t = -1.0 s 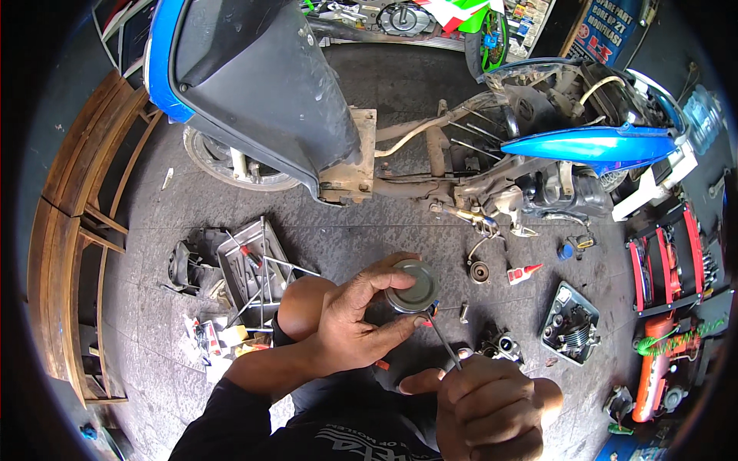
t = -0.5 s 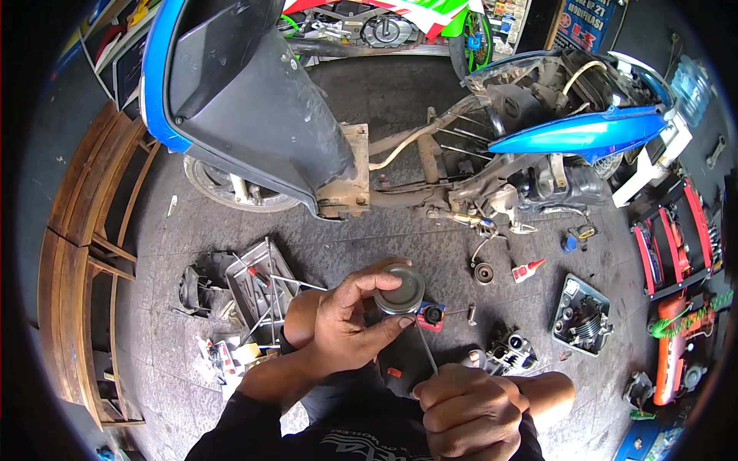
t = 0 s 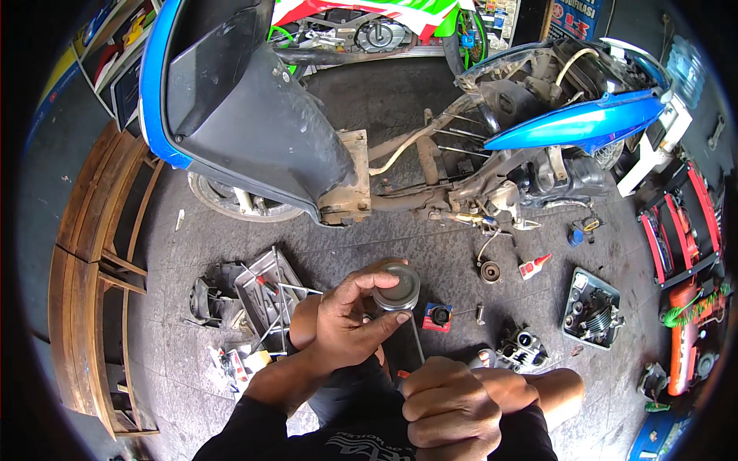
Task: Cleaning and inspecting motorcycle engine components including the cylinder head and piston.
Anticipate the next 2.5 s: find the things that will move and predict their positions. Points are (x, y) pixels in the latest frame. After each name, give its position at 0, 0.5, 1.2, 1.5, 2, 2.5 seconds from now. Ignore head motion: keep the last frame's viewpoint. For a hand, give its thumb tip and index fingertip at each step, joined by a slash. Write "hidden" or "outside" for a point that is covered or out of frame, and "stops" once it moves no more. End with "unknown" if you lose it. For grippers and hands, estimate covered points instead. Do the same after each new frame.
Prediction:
silver engine piston: (395, 288) (400, 288) (405, 294) (406, 296) (415, 302) (404, 285)
yellow-handled screwdriver: (421, 353) (422, 365) (417, 365) (414, 363) (432, 351) (530, 320)
left hand: (402, 314)/(395, 278) (397, 311)/(396, 275) (403, 314)/(405, 281) (404, 315)/(408, 284) (411, 321)/(419, 287) (405, 304)/(404, 258)
right hand: outside/(436, 445) outside/(441, 459) outside/(429, 452) outside/(428, 451) outside/(441, 451) (484, 341)/(473, 323)

